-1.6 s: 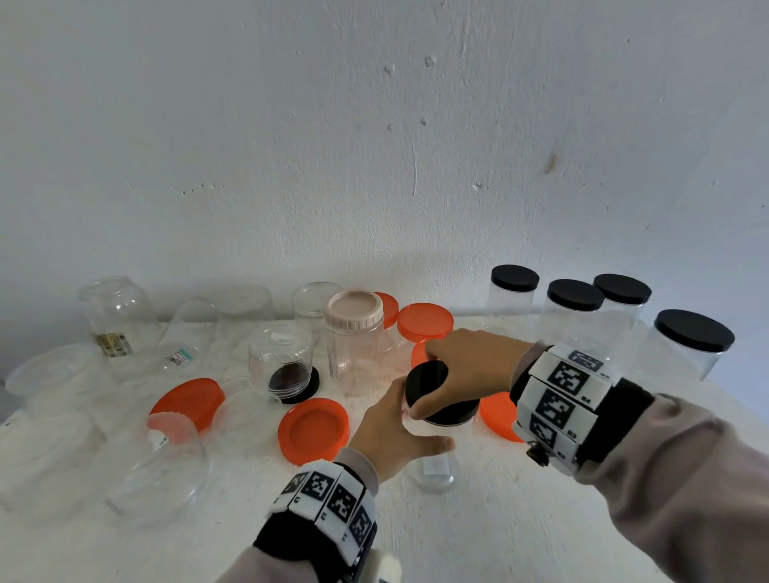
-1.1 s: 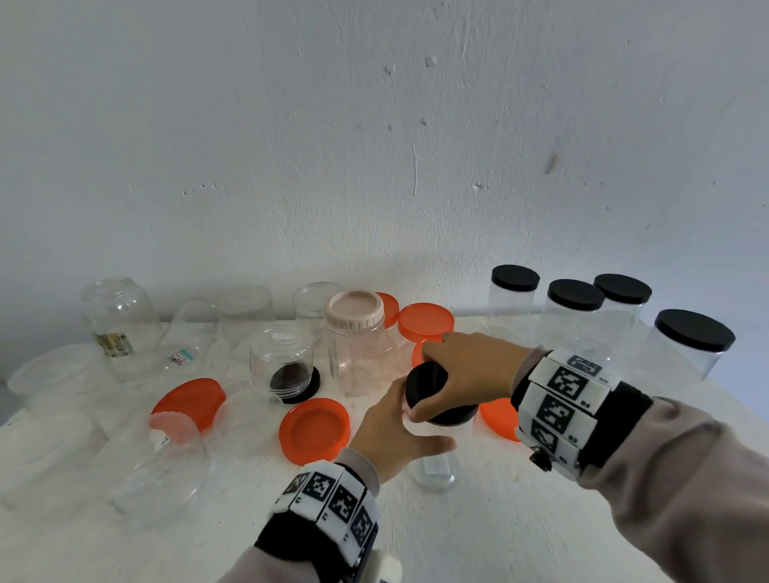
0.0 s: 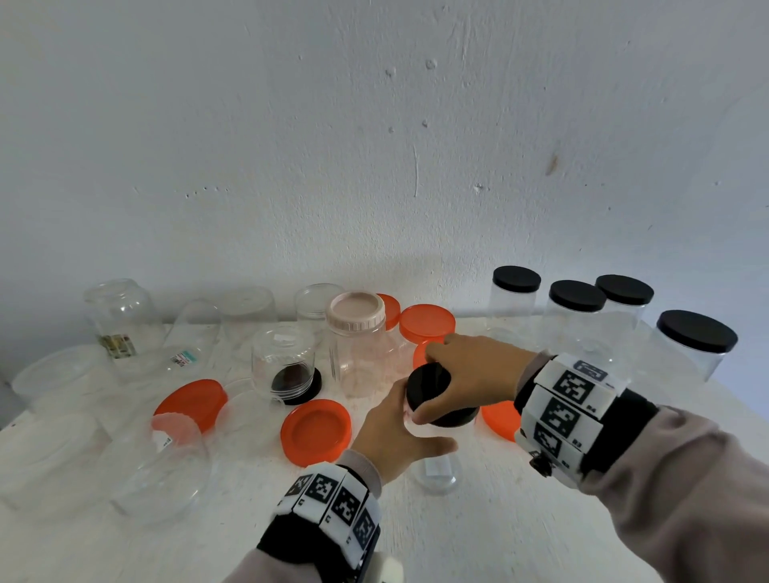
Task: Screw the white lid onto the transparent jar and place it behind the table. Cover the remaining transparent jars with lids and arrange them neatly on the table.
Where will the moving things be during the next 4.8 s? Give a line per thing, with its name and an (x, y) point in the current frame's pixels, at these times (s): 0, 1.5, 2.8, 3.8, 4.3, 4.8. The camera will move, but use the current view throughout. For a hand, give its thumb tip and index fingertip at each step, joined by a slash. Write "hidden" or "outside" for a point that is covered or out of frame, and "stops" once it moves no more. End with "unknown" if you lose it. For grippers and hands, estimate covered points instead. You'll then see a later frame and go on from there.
black lid: (441, 394) (441, 395) (439, 394) (435, 394) (464, 397) (607, 335)
tall clear plastic jar: (435, 453) (436, 453) (435, 453) (430, 452) (445, 454) (600, 372)
left hand: (457, 441)/(423, 376) (458, 440)/(425, 377) (458, 440)/(426, 375) (418, 437)/(399, 384) (221, 432)/(192, 389) (202, 466)/(163, 409)
right hand: (410, 418)/(430, 376) (412, 416)/(429, 375) (417, 416)/(409, 367) (414, 406)/(419, 358) (451, 423)/(451, 361) (584, 360)/(616, 319)

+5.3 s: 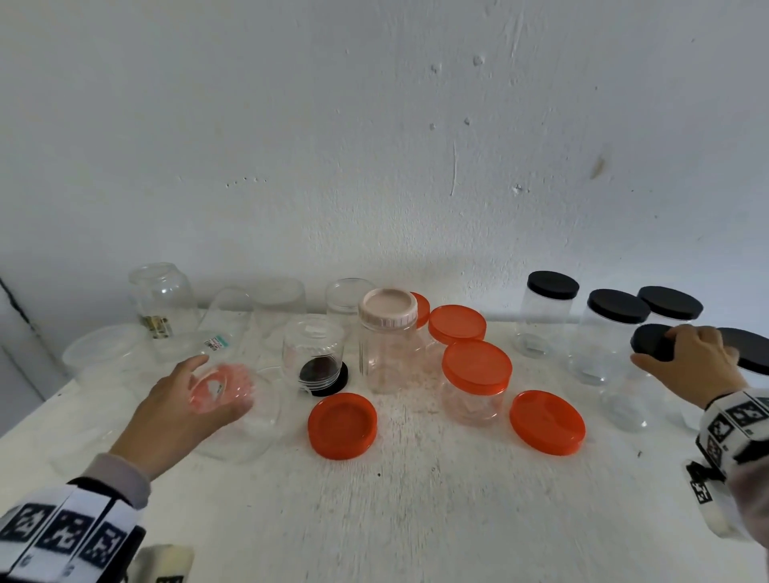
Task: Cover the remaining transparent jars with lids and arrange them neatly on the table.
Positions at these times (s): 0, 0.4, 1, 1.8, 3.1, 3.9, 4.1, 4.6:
black lid: (660, 344) (647, 341) (618, 338) stops
tall clear plastic jar: (637, 391) (627, 391) (606, 391) stops
wide clear plastic jar: (234, 411) (231, 406) (220, 413) (260, 434) (280, 464) (285, 473) stops
orange lid: (342, 426) (342, 426) (337, 425) (366, 405) (304, 419) (301, 436) stops
left hand: (261, 400)/(215, 356) (227, 389)/(211, 363) (214, 409)/(210, 410) (267, 466)/(260, 410) (306, 490)/(301, 416) (317, 489)/(288, 413) (319, 490)/(288, 417) (324, 489)/(289, 420)
right hand: (635, 361)/(675, 344) (614, 364)/(641, 345) (337, 442)/(349, 393) (344, 424)/(366, 369) (297, 464)/(286, 374) (303, 485)/(274, 396) (295, 491)/(277, 397) (264, 483)/(298, 401)

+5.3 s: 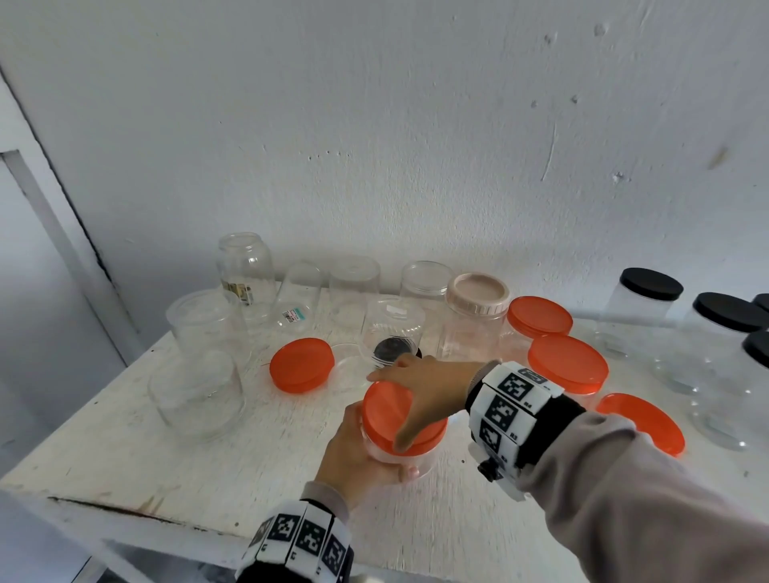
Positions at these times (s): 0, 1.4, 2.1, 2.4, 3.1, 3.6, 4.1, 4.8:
left hand: (418, 470)/(376, 400) (425, 469)/(375, 392) (428, 466)/(373, 395) (428, 465)/(374, 396) (428, 467)/(375, 397) (430, 469)/(378, 397) (430, 471)/(379, 401) (349, 435)/(337, 357)
right hand: (390, 451)/(367, 375) (380, 447)/(380, 372) (395, 451)/(374, 368) (385, 448)/(386, 376) (391, 458)/(370, 373) (379, 450)/(377, 373) (371, 438)/(387, 370) (385, 452)/(392, 386)

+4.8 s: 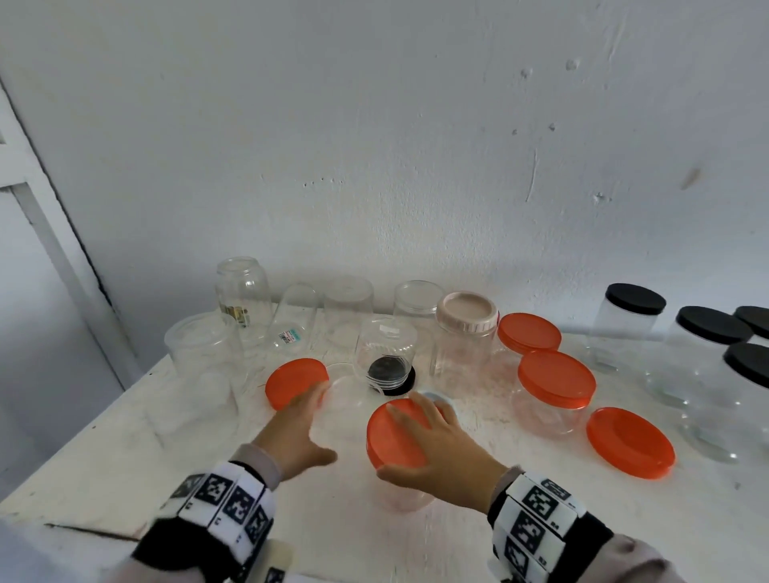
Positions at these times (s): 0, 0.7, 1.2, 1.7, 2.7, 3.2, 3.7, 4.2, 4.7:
wide clear plastic jar: (405, 475) (500, 443) (494, 432) (494, 435) (494, 435) (494, 435) (494, 435) hidden hidden
orange lid: (405, 436) (512, 408) (509, 397) (495, 383) stops
wide clear plastic jar: (192, 415) (192, 415) (275, 399) (361, 415) (381, 436) (417, 442) (401, 448) (403, 464) (403, 466)
orange lid: (630, 442) (630, 442) (630, 442) (630, 442) (641, 412) (537, 370) (435, 400) (404, 426) (404, 430)
left hand: (342, 454)/(330, 377) (234, 406)/(185, 360) (292, 399)/(241, 343) (358, 423)/(321, 386) (382, 493)/(351, 421) (416, 492)/(388, 399) (402, 487)/(382, 403) (410, 484)/(383, 404) (413, 483)/(384, 409)
right hand: (376, 471)/(384, 404) (476, 430)/(491, 376) (480, 402)/(490, 367) (607, 399)/(639, 382) (595, 422)/(643, 376) (508, 405)/(524, 325) (424, 441)/(416, 347) (403, 466)/(374, 380) (407, 473)/(372, 386)

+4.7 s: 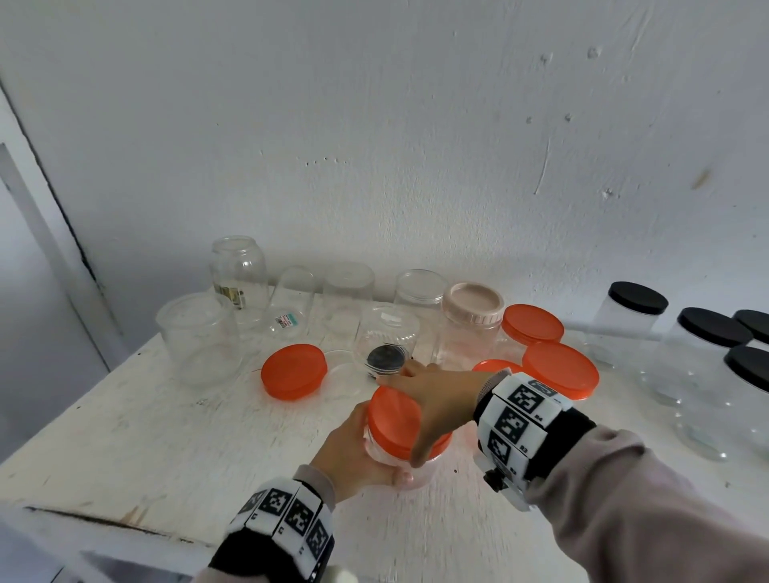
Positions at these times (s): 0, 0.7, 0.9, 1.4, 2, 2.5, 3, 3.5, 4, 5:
right hand: (411, 465)/(375, 376) (403, 468)/(372, 381) (386, 459)/(382, 382) (381, 454)/(381, 383) (387, 462)/(382, 380) (393, 457)/(383, 378) (391, 458)/(382, 381) (391, 465)/(369, 382) (380, 460)/(373, 383) (379, 448)/(387, 383)

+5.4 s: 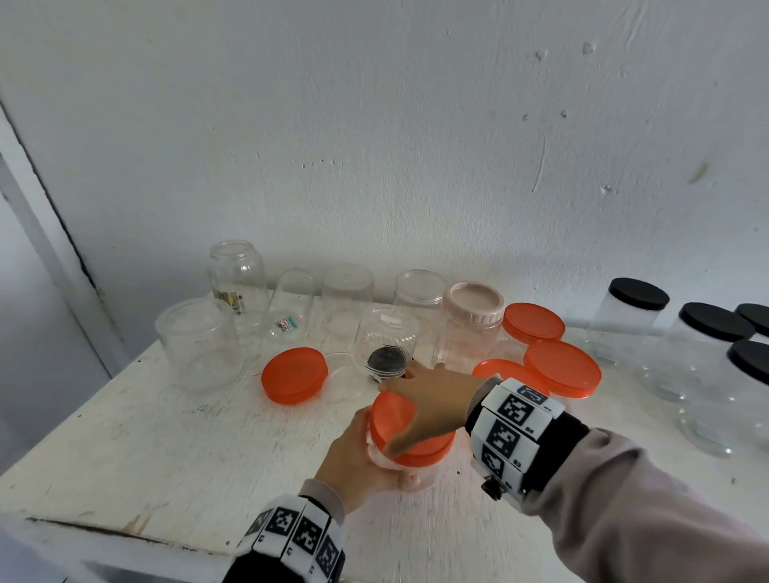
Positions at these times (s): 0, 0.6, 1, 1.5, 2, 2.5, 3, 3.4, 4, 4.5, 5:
wide clear plastic jar: (407, 462) (407, 462) (408, 462) (407, 461) (407, 462) (407, 462) (408, 462) (407, 462) (406, 457) (447, 485) (495, 483)
orange lid: (411, 427) (411, 427) (411, 427) (411, 428) (411, 429) (410, 428) (410, 427) (410, 426) (412, 421) (452, 448) (506, 448)
left hand: (420, 476)/(386, 402) (420, 477)/(385, 403) (420, 476)/(384, 403) (421, 475)/(384, 402) (421, 474)/(382, 402) (421, 476)/(383, 402) (422, 477)/(383, 403) (425, 476)/(382, 402) (394, 471)/(386, 402) (234, 316)/(201, 282) (220, 340)/(186, 322)
right hand: (384, 458)/(374, 389) (377, 457)/(382, 387) (386, 462)/(373, 389) (385, 461)/(377, 386) (395, 466)/(367, 390) (385, 462)/(373, 385) (384, 457)/(377, 384) (377, 446)/(385, 378) (380, 448)/(388, 384) (425, 494)/(426, 407) (475, 491)/(483, 402)

